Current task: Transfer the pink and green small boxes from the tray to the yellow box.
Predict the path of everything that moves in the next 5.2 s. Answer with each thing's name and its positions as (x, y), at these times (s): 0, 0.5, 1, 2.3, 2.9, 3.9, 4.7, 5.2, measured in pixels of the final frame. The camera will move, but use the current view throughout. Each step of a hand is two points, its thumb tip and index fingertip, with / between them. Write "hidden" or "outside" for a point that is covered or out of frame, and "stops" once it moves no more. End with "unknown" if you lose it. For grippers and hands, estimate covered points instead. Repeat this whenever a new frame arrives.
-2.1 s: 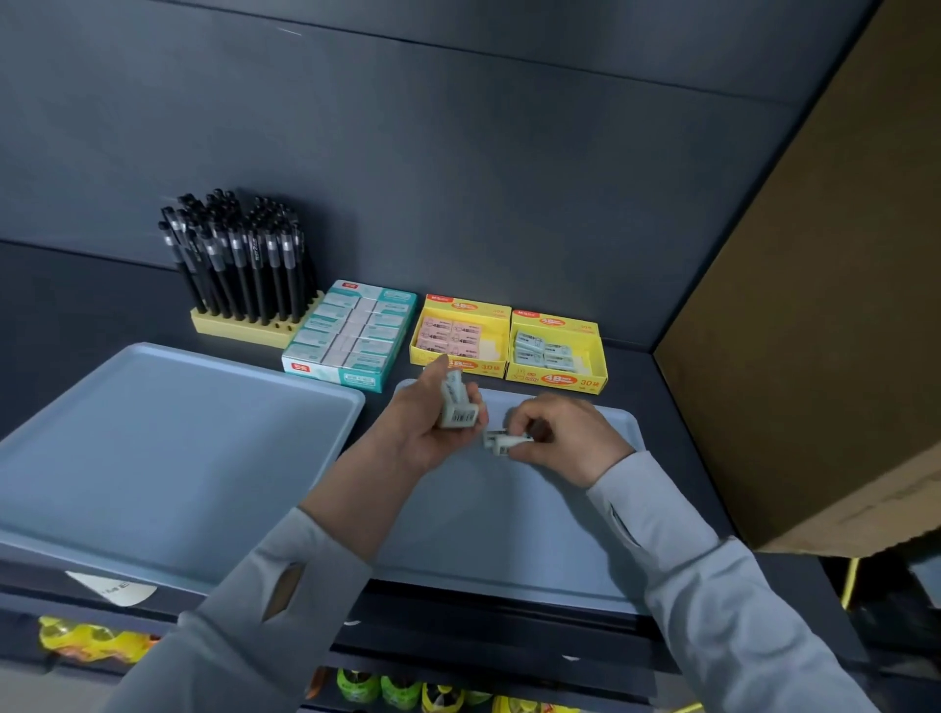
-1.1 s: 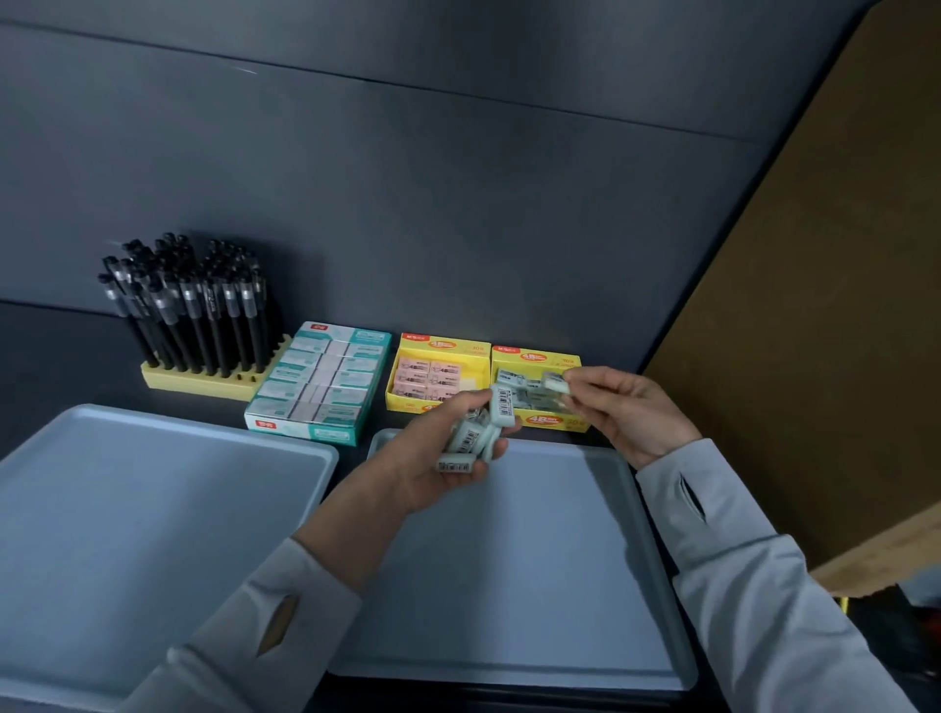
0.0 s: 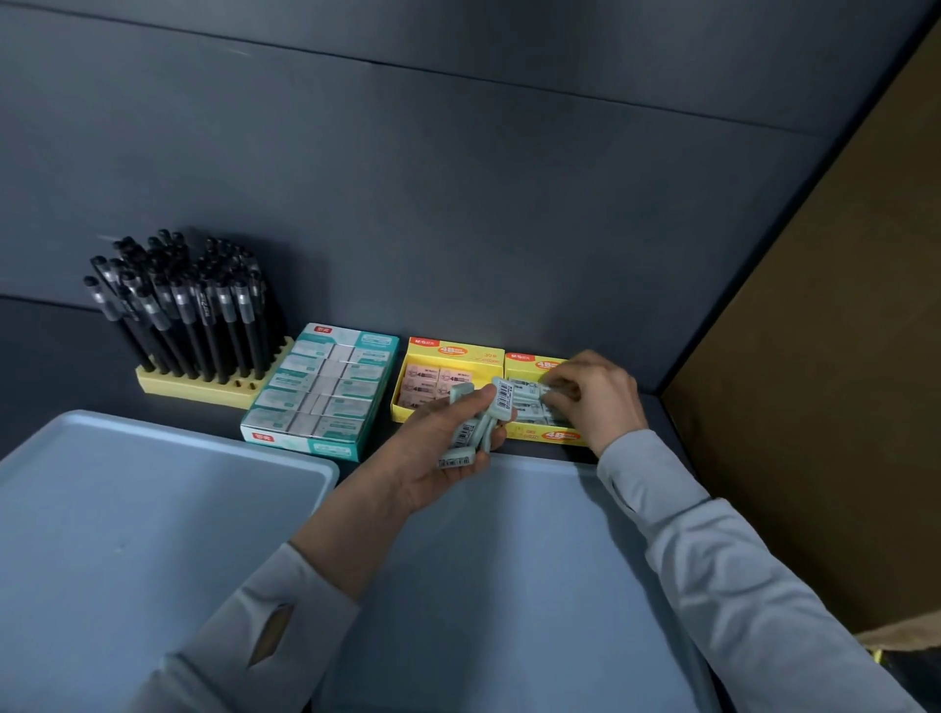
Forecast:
bunch of small green boxes: (468, 431) (472, 426) (476, 433) (483, 452) (484, 440) (488, 437) (469, 457) (475, 455)
small green box: (503, 398) (508, 396) (534, 379) hidden hidden hidden hidden hidden
small green box: hidden hidden hidden (505, 407) (565, 383) hidden hidden hidden
small green box: hidden hidden hidden hidden hidden (512, 409) (535, 414) (534, 413)
left hand: (500, 391)/(506, 400) (501, 390)/(503, 393) (483, 371)/(501, 394) (513, 409)/(499, 410) (496, 384)/(507, 405) (505, 412)/(507, 374) (487, 425)/(499, 422) (475, 402)/(503, 419)
right hand: (547, 397)/(547, 382) (529, 370)/(519, 380) (544, 390)/(542, 379) (513, 383)/(513, 403) (582, 387)/(571, 376) (538, 386)/(534, 391) (541, 418)/(545, 416) (533, 401)/(538, 404)

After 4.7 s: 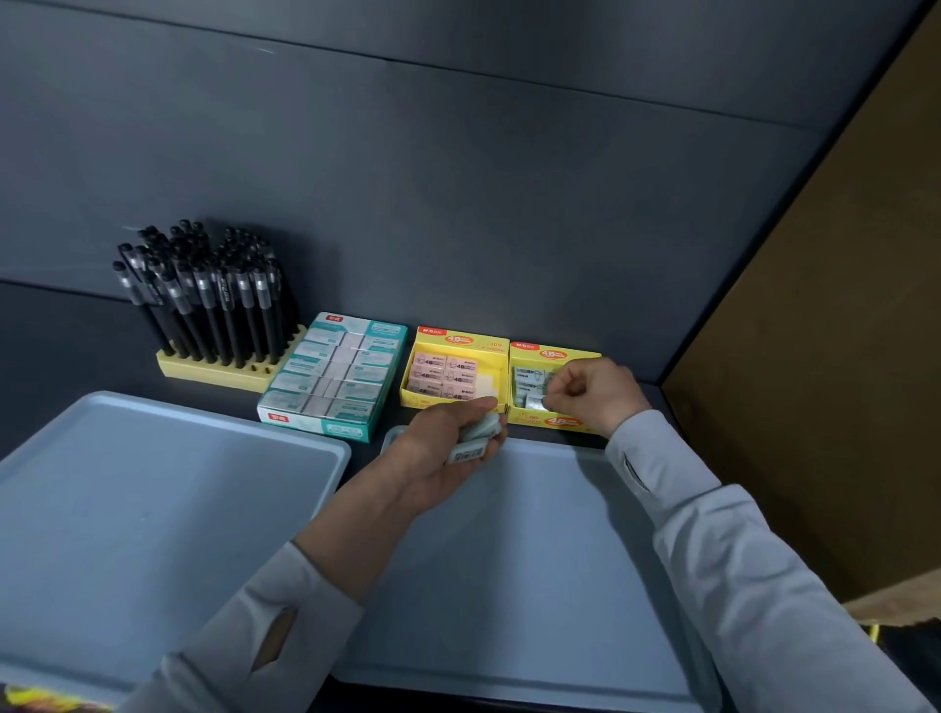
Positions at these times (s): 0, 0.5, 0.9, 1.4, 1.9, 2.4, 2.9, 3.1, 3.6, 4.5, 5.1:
bunch of small green boxes: (475, 438) (480, 437) (495, 437) (486, 440) (489, 435) (493, 431) (497, 433) (493, 436) (476, 443) (467, 437) hidden
small green box: hidden (486, 421) (507, 404) (568, 366) (577, 390) (563, 396) hidden hidden hidden hidden hidden
small green box: hidden hidden hidden hidden hidden (508, 414) (518, 404) (530, 389) (537, 374) (527, 371) hidden
small green box: hidden hidden hidden hidden hidden (485, 403) (491, 389) (481, 380) (479, 397) (492, 389) (552, 371)
left hand: (492, 408)/(504, 405) (481, 386)/(508, 402) (490, 366)/(525, 409) (505, 410)/(513, 400) (495, 396)/(502, 395) (514, 405)/(517, 398) (522, 393)/(523, 391) (507, 379)/(513, 380) (487, 403)/(497, 399) (491, 398)/(492, 381) (497, 433)/(510, 407)
right hand: (544, 404)/(549, 402) (537, 388)/(542, 391) (511, 390)/(512, 400) (578, 379)/(573, 359) (574, 397)/(572, 398) (560, 404)/(568, 400) (542, 373)/(539, 386) (543, 382)/(537, 373) (546, 381)/(548, 368) (529, 364)/(531, 360) (550, 392)/(540, 359)

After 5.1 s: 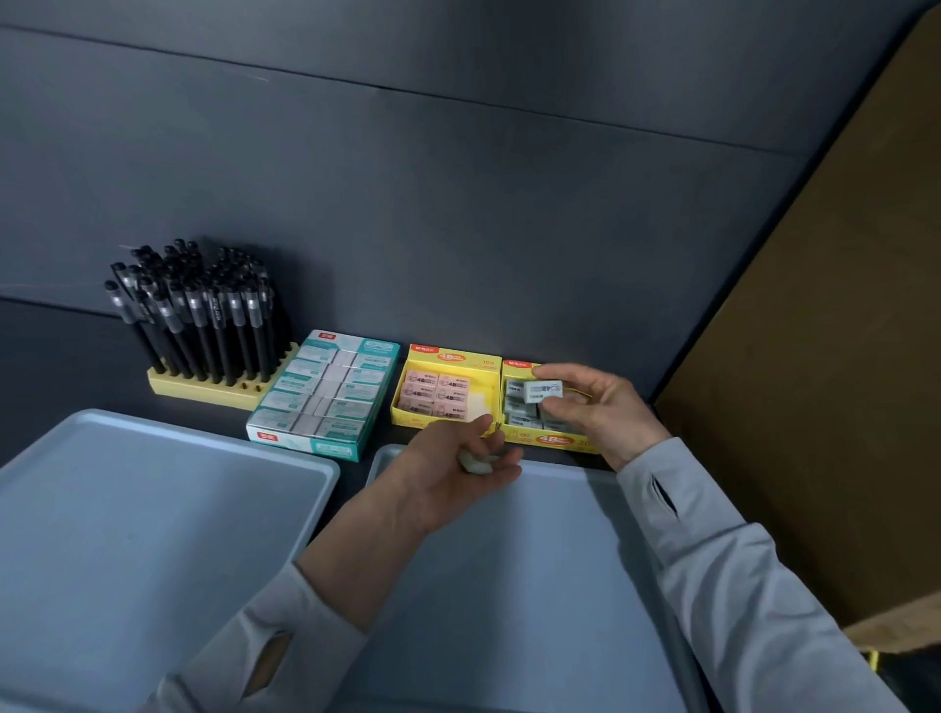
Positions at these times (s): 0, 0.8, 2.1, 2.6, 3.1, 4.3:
small green box: (475, 462) (491, 412) (544, 403) (524, 412) hidden hidden
left hand: (487, 452)/(500, 427) (488, 413)/(497, 419) (488, 451)/(498, 422) (487, 462)/(499, 429) (532, 423)/(508, 383) (497, 449)/(501, 427)
right hand: (540, 411)/(531, 378) (555, 398)/(556, 393) (545, 420)/(533, 394) (530, 417)/(534, 407) (579, 405)/(567, 397) (571, 402)/(563, 402)

